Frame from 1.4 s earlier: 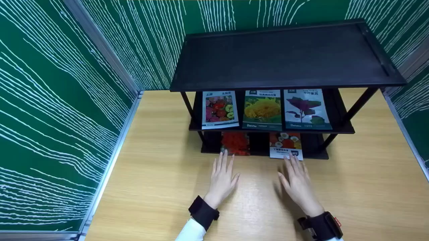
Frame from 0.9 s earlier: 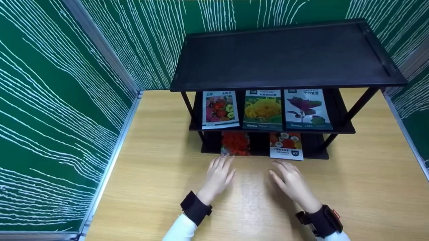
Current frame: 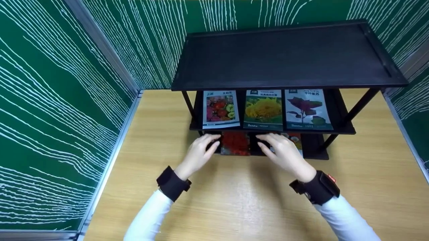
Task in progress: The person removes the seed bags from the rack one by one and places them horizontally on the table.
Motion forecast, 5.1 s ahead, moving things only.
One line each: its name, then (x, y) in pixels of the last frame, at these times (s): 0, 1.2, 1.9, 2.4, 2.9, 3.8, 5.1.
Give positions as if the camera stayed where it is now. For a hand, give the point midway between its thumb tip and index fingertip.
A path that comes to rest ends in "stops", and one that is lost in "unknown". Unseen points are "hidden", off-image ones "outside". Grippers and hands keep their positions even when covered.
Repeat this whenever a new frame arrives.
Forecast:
white seed bag with multicolored flowers: (221, 109) (221, 109) (221, 109) (224, 109) (227, 110) (232, 115) (226, 147)
left hand: (228, 138) (218, 105) (219, 102) (220, 103) (217, 107) (220, 111) (213, 141)
right hand: (266, 139) (250, 103) (245, 102) (250, 104) (255, 107) (259, 116) (255, 149)

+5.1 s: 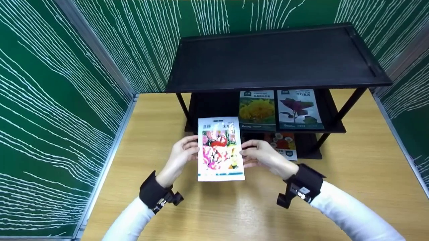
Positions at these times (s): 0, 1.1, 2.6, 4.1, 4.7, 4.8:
white seed bag with multicolored flowers: (221, 148) (213, 170) (208, 177) (207, 182) stops
left hand: (207, 142) (203, 164) (201, 172) (200, 177) stops
right hand: (249, 149) (240, 173) (232, 178) (230, 183) stops

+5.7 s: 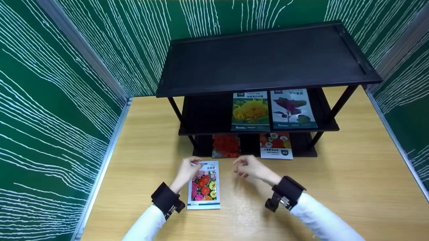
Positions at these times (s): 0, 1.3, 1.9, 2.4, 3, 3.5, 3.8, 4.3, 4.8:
left hand: (211, 161) (231, 121) (241, 103) (241, 99) (242, 101) (240, 104) (240, 105) (241, 106) (238, 109)
right hand: (245, 167) (273, 118) (277, 101) (277, 97) (277, 99) (278, 101) (276, 102) (276, 105) (275, 110)

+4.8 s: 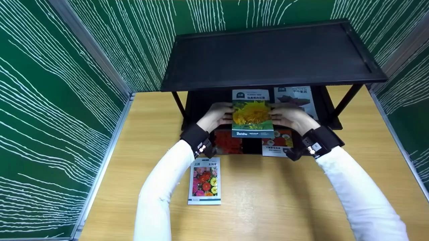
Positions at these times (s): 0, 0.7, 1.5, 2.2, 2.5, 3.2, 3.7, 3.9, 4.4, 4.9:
seed bag with yellow sunflower: (252, 113) (250, 121) (246, 134) (244, 145) (244, 150) (241, 160) (241, 165) (241, 166) (238, 170) (236, 174)
left hand: (242, 106) (240, 114) (236, 126) (235, 136) (234, 141) (231, 151) (231, 156) (231, 157) (228, 161) (227, 164)
right hand: (279, 107) (276, 115) (272, 127) (270, 139) (269, 143) (267, 153) (266, 159) (265, 160) (261, 165) (259, 169)

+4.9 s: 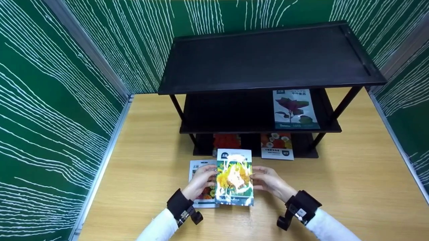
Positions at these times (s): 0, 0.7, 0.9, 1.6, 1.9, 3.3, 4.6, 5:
seed bag with yellow sunflower: (235, 177) (231, 181) (230, 181) (228, 181) stops
left hand: (226, 167) (224, 172) (223, 173) (222, 174) (221, 174) (221, 175) (228, 171) (232, 169)
right hand: (259, 172) (254, 176) (254, 177) (251, 177) (250, 177) (249, 179) (257, 173) (266, 171)

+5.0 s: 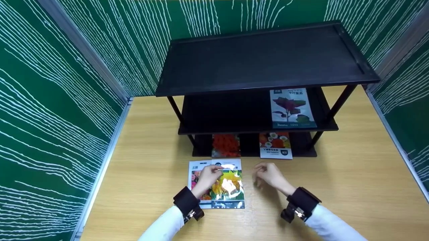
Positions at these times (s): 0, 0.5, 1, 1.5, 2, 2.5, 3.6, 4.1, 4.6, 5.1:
left hand: (232, 169) (238, 162) (247, 152) (262, 138) (268, 122) (273, 112) (280, 104) (281, 107) (279, 107) (278, 109)
right hand: (265, 170) (276, 162) (285, 149) (291, 137) (306, 124) (317, 111) (320, 104) (320, 108) (320, 107) (318, 110)

